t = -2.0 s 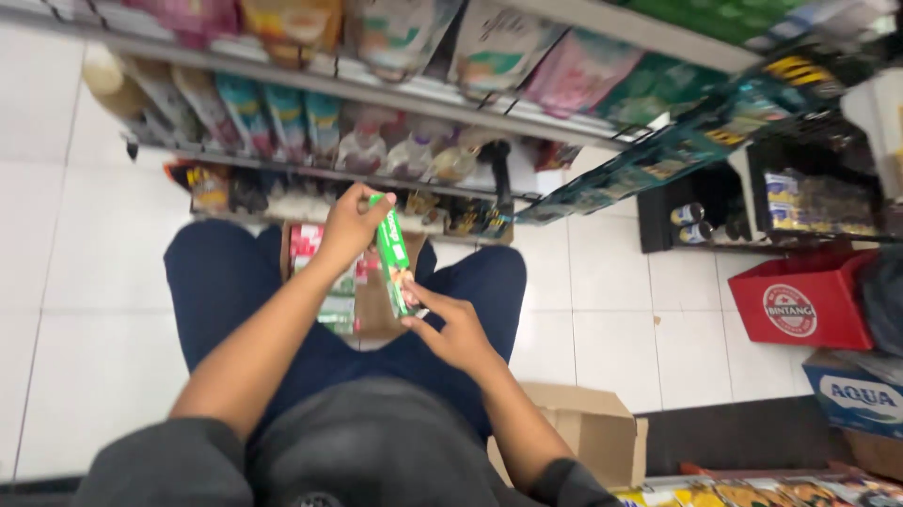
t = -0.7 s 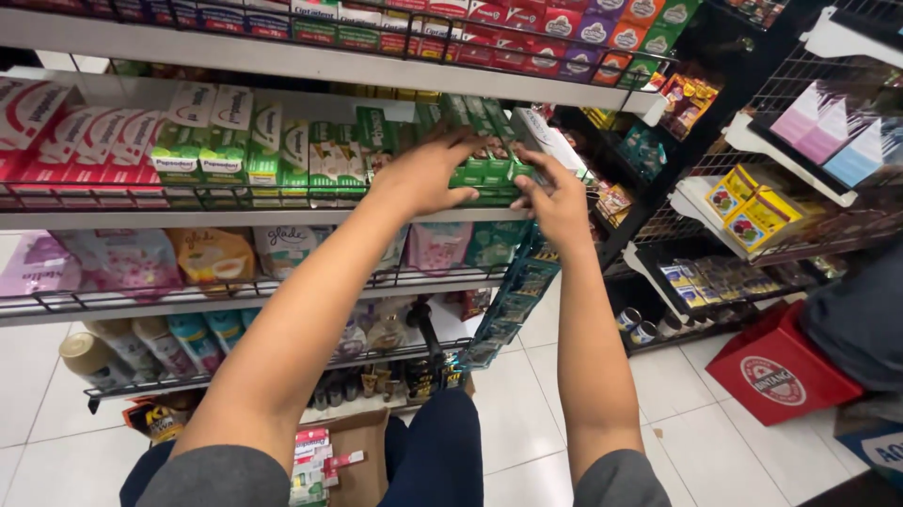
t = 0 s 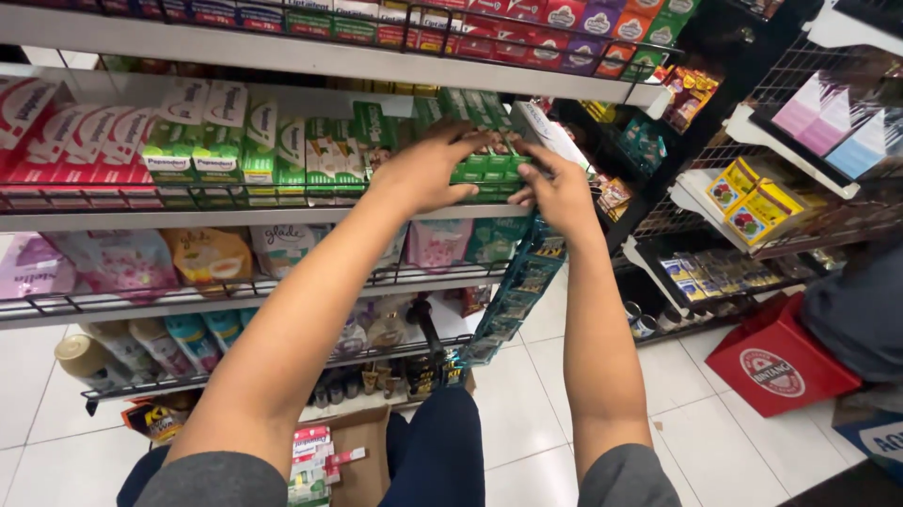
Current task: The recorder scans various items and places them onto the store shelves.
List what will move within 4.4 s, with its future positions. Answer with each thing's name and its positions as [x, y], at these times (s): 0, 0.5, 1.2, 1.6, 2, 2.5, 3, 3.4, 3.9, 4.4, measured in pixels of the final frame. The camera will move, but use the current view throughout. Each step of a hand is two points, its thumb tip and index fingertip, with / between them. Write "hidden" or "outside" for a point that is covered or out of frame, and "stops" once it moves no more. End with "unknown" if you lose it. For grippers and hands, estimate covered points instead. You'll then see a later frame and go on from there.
left hand: [473, 191]/[494, 134] [473, 193]/[496, 136] [475, 197]/[495, 140] [478, 197]/[495, 138] [477, 197]/[497, 138] [476, 198]/[496, 137] [475, 198]/[494, 138] [481, 201]/[495, 131] [403, 396]/[417, 370] outside/[354, 492]
right hand: [522, 167]/[518, 146] [524, 167]/[521, 145] [526, 171]/[523, 148] [528, 169]/[524, 145] [526, 171]/[525, 143] [541, 189]/[526, 144] [536, 189]/[518, 148] [540, 196]/[539, 135] [436, 373]/[437, 347] [438, 416]/[446, 409]

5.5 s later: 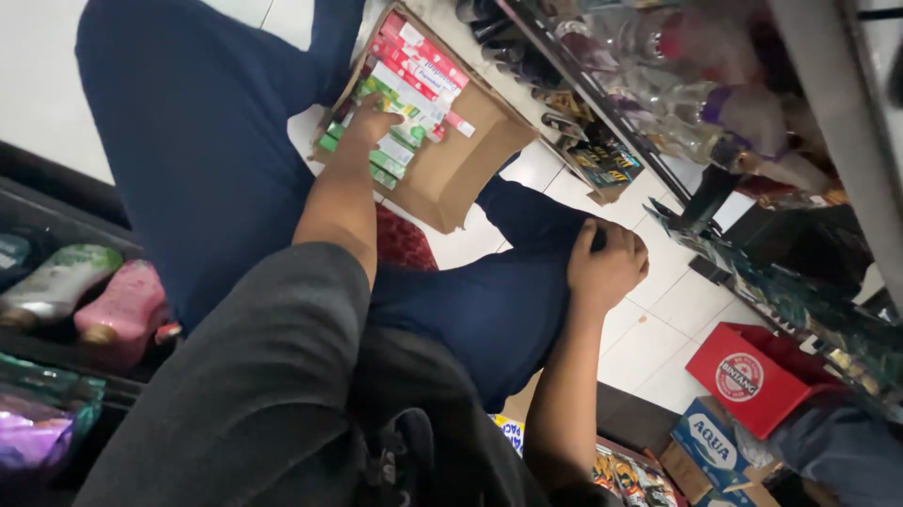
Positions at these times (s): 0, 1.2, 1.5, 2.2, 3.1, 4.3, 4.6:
green and white Barakat toothpaste box: [395, 113] [406, 75] [476, 129] [492, 144] [500, 133] [516, 144] [534, 170]
black handheld barcode scanner: [710, 192] [710, 192] [714, 193] [578, 292] [525, 284] [739, 295] [747, 225]
left hand: [402, 120]/[380, 95] [421, 75]/[410, 57] [493, 133]/[488, 113] [519, 124]/[513, 117] [512, 129]/[500, 90] [514, 128]/[522, 104] [513, 156]/[535, 125]
right hand: [592, 223]/[598, 225] [663, 246]/[675, 243] [710, 220]/[717, 229] [550, 292]/[561, 286] [504, 301]/[523, 274] [679, 276]/[697, 271] [702, 218]/[718, 222]

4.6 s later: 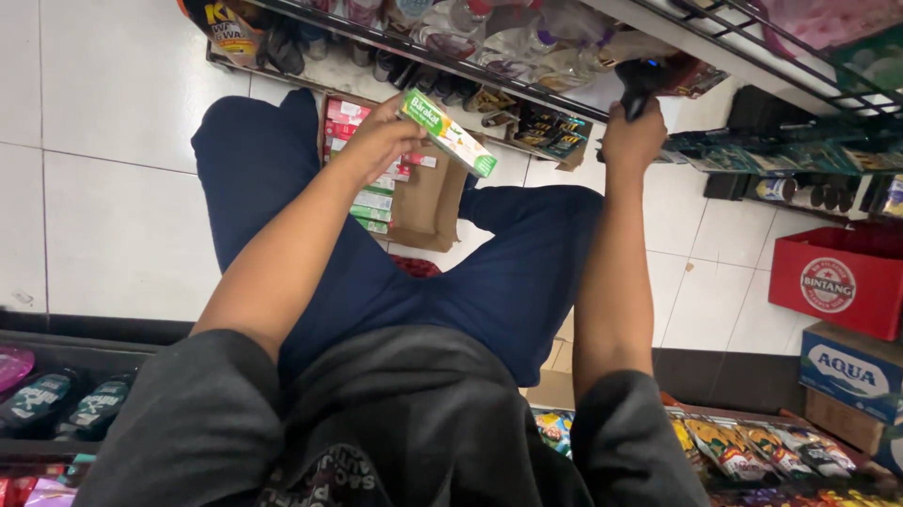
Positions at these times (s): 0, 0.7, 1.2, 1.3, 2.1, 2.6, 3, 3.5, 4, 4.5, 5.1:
green and white Barakat toothpaste box: [447, 134] [453, 138] [444, 158] [446, 160] [706, 155] outside outside outside outside outside outside
black handheld barcode scanner: [639, 85] [613, 84] stops
left hand: [420, 129]/[428, 99] [420, 135]/[424, 98] [421, 131]/[427, 98] [425, 131]/[429, 99] [599, 258]/[664, 24] outside outside outside outside outside outside
right hand: [615, 105]/[633, 102] [545, 151]/[566, 130] [453, 215]/[464, 181] [450, 215]/[458, 180] [605, 226]/[634, 211] outside outside outside outside outside outside

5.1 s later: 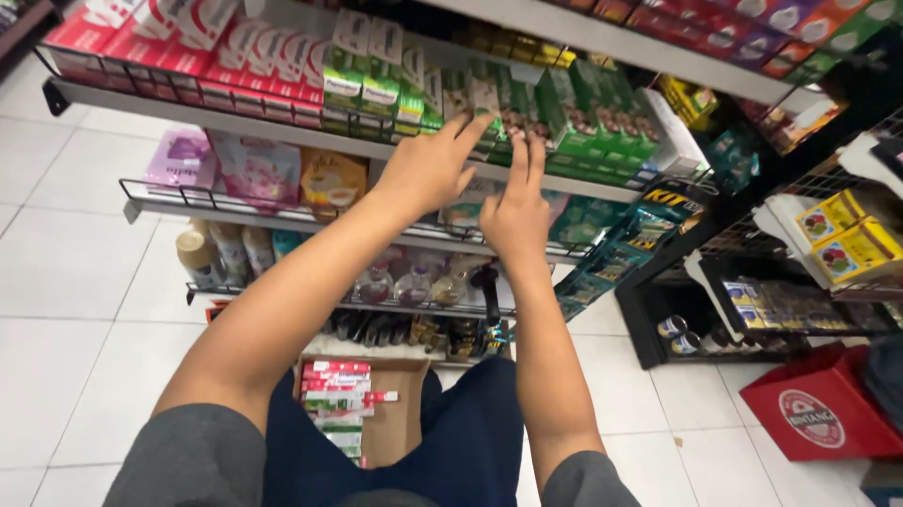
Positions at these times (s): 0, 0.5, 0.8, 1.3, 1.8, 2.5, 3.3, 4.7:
white and green Pepsodent toothpaste box: hidden hidden hidden hidden [302, 417] hidden hidden [338, 334]
black handheld barcode scanner: [487, 287] [487, 287] [487, 287] [487, 287] [487, 287] hidden hidden [445, 262]
left hand: [469, 174]/[486, 111] [477, 177]/[487, 114] [474, 185]/[484, 112] [360, 340]/[374, 304] [282, 361]/[284, 354] [308, 377]/[296, 379] [307, 357]/[294, 361] [343, 340]/[343, 333]
right hand: [498, 195]/[518, 133] [494, 195]/[518, 137] [498, 192]/[519, 136] [466, 332]/[461, 313] [367, 397]/[364, 383] [356, 442]/[351, 432] [333, 445]/[333, 439] [461, 277]/[482, 282]

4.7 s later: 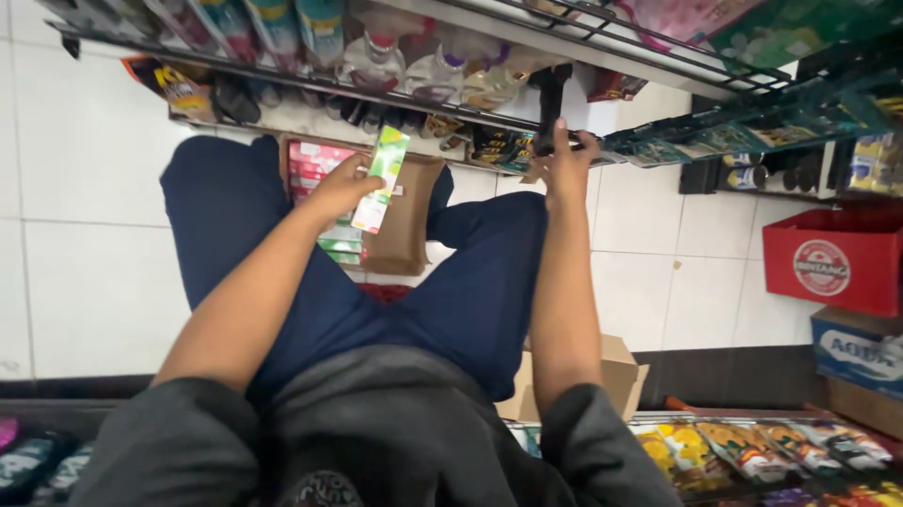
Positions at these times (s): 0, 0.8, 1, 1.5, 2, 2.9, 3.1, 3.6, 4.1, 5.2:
white and green Pepsodent toothpaste box: [380, 179] [368, 177] [364, 178] [365, 172] [361, 176] [343, 161] [342, 161] [345, 157] [346, 156] [358, 159]
black handheld barcode scanner: [549, 101] [417, 219] [417, 217] [416, 222] [419, 216] [409, 223] [409, 221] [410, 219] [410, 217] [555, 98]
left hand: [383, 184]/[381, 170] [378, 181]/[367, 169] [378, 183]/[360, 170] [370, 170]/[369, 160] [364, 155]/[374, 165] [344, 154]/[335, 150] [343, 155]/[332, 151] [345, 154]/[333, 149] [345, 154]/[333, 150] [365, 160]/[362, 152]
right hand: [560, 125]/[580, 132] [437, 240]/[427, 210] [437, 237]/[423, 211] [441, 239]/[421, 214] [438, 235]/[428, 217] [432, 249]/[418, 224] [432, 248]/[423, 227] [433, 247]/[424, 226] [433, 247]/[422, 221] [556, 116]/[573, 99]

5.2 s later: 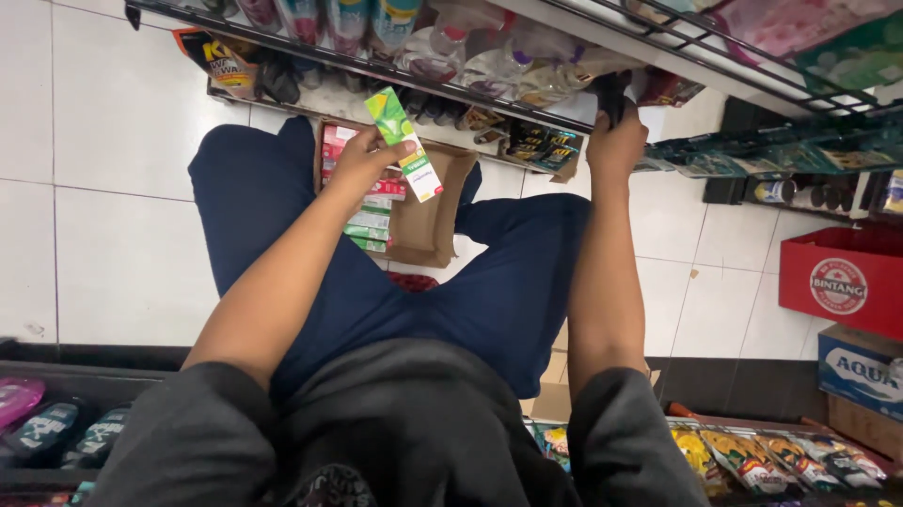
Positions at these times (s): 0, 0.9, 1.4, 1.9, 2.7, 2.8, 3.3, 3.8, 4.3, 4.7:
white and green Pepsodent toothpaste box: [404, 144] [424, 172] [416, 170] [423, 178] [428, 174] [430, 176] [517, 142] outside hidden hidden
left hand: [408, 145]/[404, 137] [412, 168]/[429, 141] [403, 139]/[427, 134] [400, 115]/[440, 134] [408, 82]/[441, 102] [413, 76]/[451, 97] [462, 264]/[482, 133] [490, 109]/outside unknown
right hand: [602, 113]/[621, 96] [415, 222]/[422, 203] [403, 218]/[435, 196] [402, 222]/[443, 195] [394, 262]/[447, 190] [400, 267]/[455, 192] [463, 220]/[526, 160] [527, 91]/outside unknown

